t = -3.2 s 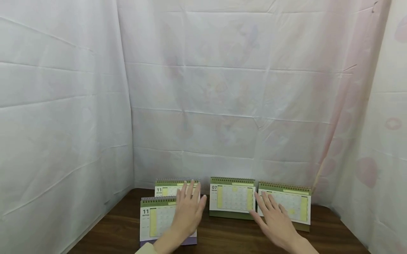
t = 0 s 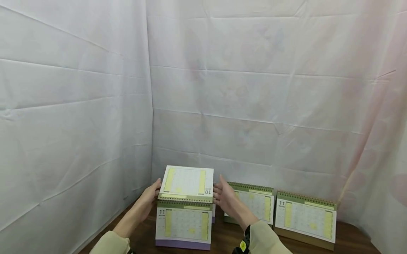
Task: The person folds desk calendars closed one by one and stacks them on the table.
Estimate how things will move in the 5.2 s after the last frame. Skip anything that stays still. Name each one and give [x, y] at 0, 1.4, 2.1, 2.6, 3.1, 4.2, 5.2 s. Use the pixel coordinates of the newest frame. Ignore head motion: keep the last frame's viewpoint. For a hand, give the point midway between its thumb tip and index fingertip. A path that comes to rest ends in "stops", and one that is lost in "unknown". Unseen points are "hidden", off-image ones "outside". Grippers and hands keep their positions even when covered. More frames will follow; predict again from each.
purple desk calendar: [184, 224] [185, 224] [184, 223] [184, 224] [184, 223] [193, 224] [225, 224]
left hand: [160, 185] [161, 188] [161, 193] [160, 192] [155, 202] [163, 200] [194, 200]
right hand: [217, 181] [211, 185] [203, 194] [211, 194] [215, 197] [219, 201] [252, 206]

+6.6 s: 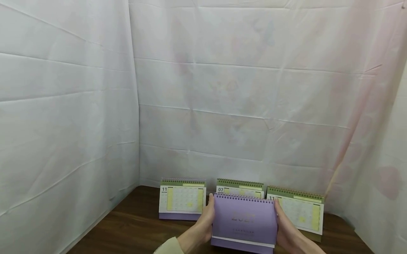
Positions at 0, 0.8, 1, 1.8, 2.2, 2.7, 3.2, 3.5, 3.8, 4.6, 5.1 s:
purple desk calendar: [244, 224] [247, 223] [248, 223] [248, 221] [250, 221] [253, 222] [255, 229] [254, 232] [251, 237] [248, 243] [247, 245]
left hand: [210, 200] [219, 197] [222, 198] [226, 202] [228, 204] [228, 208] [229, 214] [228, 221] [226, 227] [223, 234] [222, 239]

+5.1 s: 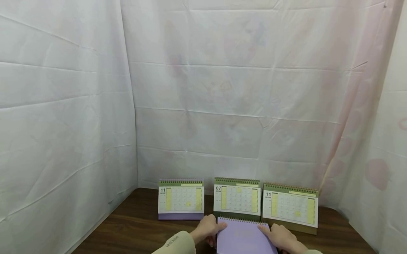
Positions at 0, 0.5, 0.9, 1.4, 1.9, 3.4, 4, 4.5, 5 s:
left hand: [221, 235] [220, 236] [220, 238] [222, 228] [244, 232] unknown

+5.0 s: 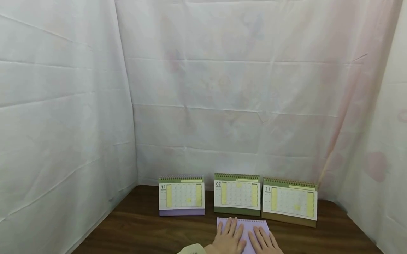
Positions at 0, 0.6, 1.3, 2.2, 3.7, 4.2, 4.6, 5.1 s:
purple desk calendar: [247, 240] [247, 241] [247, 240] [245, 242] [175, 239] [165, 241] [164, 242] [170, 241]
right hand: [246, 250] [247, 251] [246, 250] [269, 236] [204, 236] [191, 237] [192, 234] [204, 178]

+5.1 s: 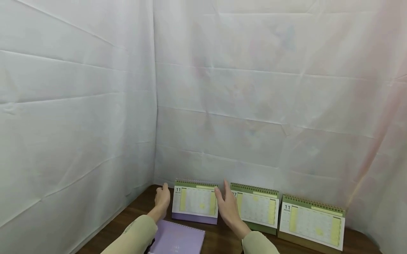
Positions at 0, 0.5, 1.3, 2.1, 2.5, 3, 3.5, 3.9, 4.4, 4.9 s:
left hand: [161, 188] [171, 186] [173, 188] [172, 189] [172, 189] [169, 187] [171, 176] [173, 171] [172, 170] [175, 176]
right hand: [219, 186] [222, 184] [223, 185] [223, 186] [224, 185] [225, 186] [223, 181] stops

